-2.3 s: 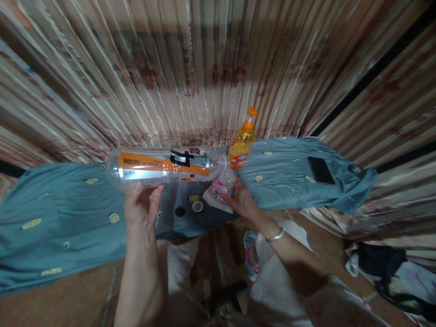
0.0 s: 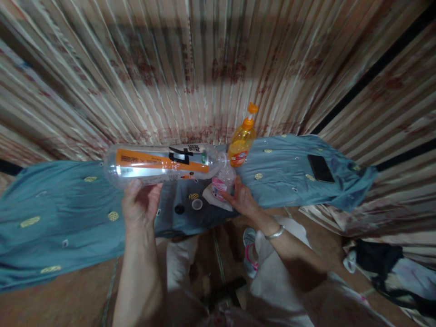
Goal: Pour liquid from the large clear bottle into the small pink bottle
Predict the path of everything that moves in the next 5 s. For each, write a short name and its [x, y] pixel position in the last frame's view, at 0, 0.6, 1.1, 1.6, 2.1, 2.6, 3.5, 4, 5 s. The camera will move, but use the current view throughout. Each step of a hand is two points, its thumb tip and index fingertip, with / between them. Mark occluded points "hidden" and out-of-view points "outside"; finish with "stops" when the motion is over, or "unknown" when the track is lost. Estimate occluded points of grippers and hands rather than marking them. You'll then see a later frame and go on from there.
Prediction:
left hand: [146, 178]/[140, 169] [145, 178]/[141, 169] [145, 178]/[140, 169] [145, 178]/[140, 171] [145, 179]/[141, 171] [145, 179]/[140, 169] [145, 179]/[142, 173] [145, 178]/[142, 174] [143, 179]/[141, 179]

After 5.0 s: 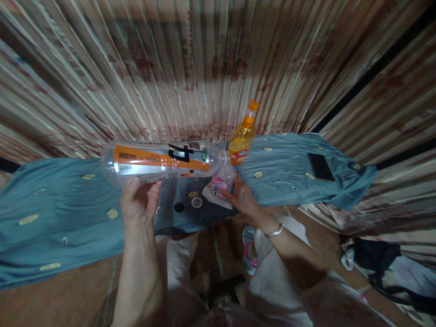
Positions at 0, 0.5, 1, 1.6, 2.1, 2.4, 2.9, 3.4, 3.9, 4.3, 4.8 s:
left hand: [142, 176]/[140, 177] [142, 176]/[138, 176] [142, 177]/[137, 178] [141, 177]/[138, 177] [142, 177]/[138, 179] [143, 176]/[140, 175] [144, 176]/[141, 172] [142, 176]/[141, 172] [143, 177]/[140, 170] [142, 172]/[138, 165] [145, 170]/[139, 160]

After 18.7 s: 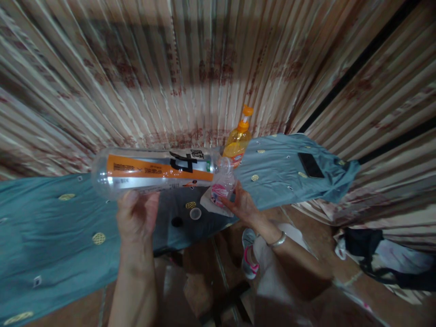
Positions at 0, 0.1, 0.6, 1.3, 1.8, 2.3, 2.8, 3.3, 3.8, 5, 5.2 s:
left hand: [140, 188]/[136, 170] [140, 186]/[136, 170] [138, 188]/[135, 177] [140, 188]/[132, 176] [140, 188]/[136, 174] [138, 189]/[134, 177] [140, 191]/[133, 174] [141, 190]/[139, 186] [140, 190]/[138, 181] [142, 187]/[138, 175] [141, 187]/[140, 184]

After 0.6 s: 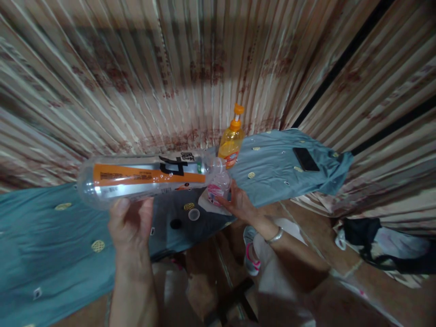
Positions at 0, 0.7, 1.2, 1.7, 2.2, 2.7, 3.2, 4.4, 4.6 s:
left hand: [131, 193]/[128, 183] [132, 193]/[125, 182] [132, 193]/[129, 179] [130, 194]/[127, 183] [132, 196]/[125, 180] [133, 195]/[132, 191] [133, 195]/[131, 187] [134, 192]/[131, 181] [134, 192]/[133, 190]

